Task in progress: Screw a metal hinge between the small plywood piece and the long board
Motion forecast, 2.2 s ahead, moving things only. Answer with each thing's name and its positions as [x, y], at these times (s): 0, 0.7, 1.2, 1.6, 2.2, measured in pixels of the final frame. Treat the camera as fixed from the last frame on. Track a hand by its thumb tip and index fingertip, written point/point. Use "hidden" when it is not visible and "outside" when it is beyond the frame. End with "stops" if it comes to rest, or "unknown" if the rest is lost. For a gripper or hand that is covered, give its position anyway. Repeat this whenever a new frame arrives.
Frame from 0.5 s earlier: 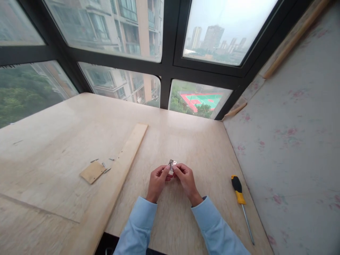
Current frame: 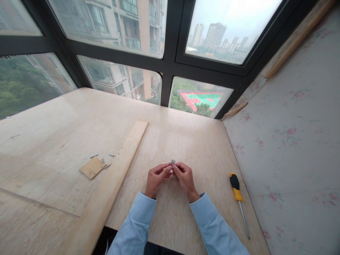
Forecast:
small metal hinge: [173, 164] [166, 163] [114, 153] [103, 159] [108, 160]
left hand: [171, 167]/[171, 164] [169, 166]/[167, 166] [120, 153]/[120, 157] [100, 161]/[100, 164] [105, 163]/[104, 163]
right hand: [172, 165]/[171, 168] [172, 167]/[169, 167] [170, 171]/[168, 169] stops

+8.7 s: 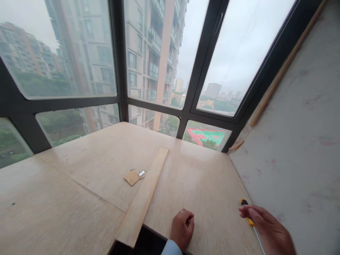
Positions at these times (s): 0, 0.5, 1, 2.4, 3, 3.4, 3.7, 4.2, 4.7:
long wooden board: [148, 187] [148, 187] [148, 187] [148, 187] [153, 181] [162, 181] [185, 187] [217, 205] [222, 205]
left hand: [190, 219]/[194, 220] [180, 210]/[182, 208] [152, 192]/[142, 179] [153, 174]/[147, 174] [158, 182]/[148, 170] [165, 181]/[154, 169] [186, 187]/[174, 174] [221, 204]/[206, 191] [228, 213]/[211, 194]

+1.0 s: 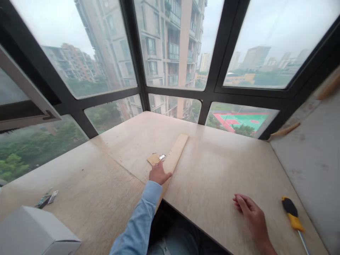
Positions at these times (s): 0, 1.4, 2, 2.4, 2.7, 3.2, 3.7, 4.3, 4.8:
long wooden board: [169, 165] [169, 165] [171, 164] [179, 165] [202, 173] [243, 197] [250, 198] [254, 207] [262, 211]
left hand: [171, 173]/[162, 162] [172, 158]/[167, 157] [177, 165]/[168, 154] [183, 165]/[173, 154] [205, 173]/[192, 160] [249, 197]/[230, 180] [258, 208]/[237, 184] [247, 199]/[247, 197] [255, 207]/[255, 202]
right hand: [238, 196]/[236, 196] [238, 197]/[235, 197] [238, 197]/[236, 196] [239, 196]/[235, 196] [239, 196]/[235, 195] [253, 197]/[246, 198] [259, 198]/[251, 194] [264, 204]/[255, 197] [274, 209]/[264, 201]

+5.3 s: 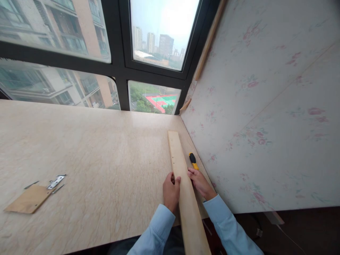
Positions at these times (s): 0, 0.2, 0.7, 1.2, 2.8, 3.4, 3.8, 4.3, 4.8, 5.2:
long wooden board: [183, 183] [185, 184] [188, 185] [186, 187] [180, 174] stops
small square plywood piece: [29, 199] [29, 199] [29, 199] [29, 199] [32, 200] [35, 200] [39, 196] [144, 171] [164, 167] [162, 167]
left hand: [179, 176]/[178, 174] [181, 177]/[179, 174] [180, 179]/[182, 182] [178, 180]/[181, 183] [41, 202]/[33, 195] [47, 202]/[25, 195] [51, 195]/[19, 191] [149, 177]/[141, 161] [166, 175]/[164, 159] [166, 173]/[162, 160]
right hand: [186, 172]/[182, 170] [186, 172]/[183, 170] [183, 176]/[184, 173] [178, 175]/[184, 169] [185, 181]/[187, 172] [185, 181]/[186, 173] [178, 176]/[178, 168] [177, 181]/[174, 171] [176, 186]/[183, 167] [177, 185]/[182, 167]

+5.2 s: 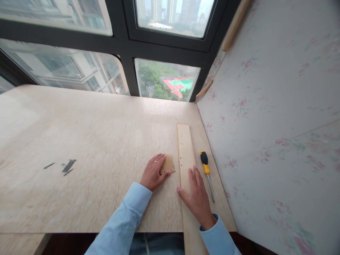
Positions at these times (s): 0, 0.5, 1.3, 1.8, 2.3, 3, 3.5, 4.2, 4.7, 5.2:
small square plywood piece: [167, 164] [154, 170] [41, 200] [23, 207] [23, 207] [23, 207] [23, 207] [68, 181] [162, 155] [167, 156]
left hand: [170, 172]/[168, 156] [158, 176]/[151, 160] [53, 195]/[25, 199] [65, 171]/[65, 168] [71, 170]/[69, 167] [74, 169]/[74, 167] [65, 176]/[53, 173] [79, 179]/[47, 173] [168, 157]/[152, 145] [174, 155]/[160, 146]
right hand: [181, 186]/[190, 168] [180, 187]/[189, 169] [180, 185]/[189, 167] [180, 183]/[191, 166] [186, 191]/[193, 175] [184, 196]/[190, 180] [183, 196]/[190, 180] [182, 195]/[187, 180] [182, 198]/[185, 181] [182, 198]/[185, 181]

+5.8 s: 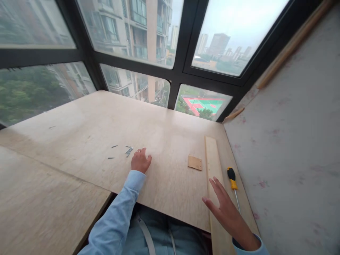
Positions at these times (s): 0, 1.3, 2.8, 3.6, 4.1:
small metal hinge: [129, 151] [133, 148] [173, 160] [211, 180] [206, 181]
left hand: [148, 155]/[145, 149] [130, 151]/[136, 147] [173, 162]/[174, 160] [213, 184]/[212, 184] [211, 186]/[209, 184]
right hand: [206, 196]/[209, 180] [155, 161]/[151, 162] [177, 161]/[174, 157] [213, 180]/[209, 176] [210, 183]/[206, 178]

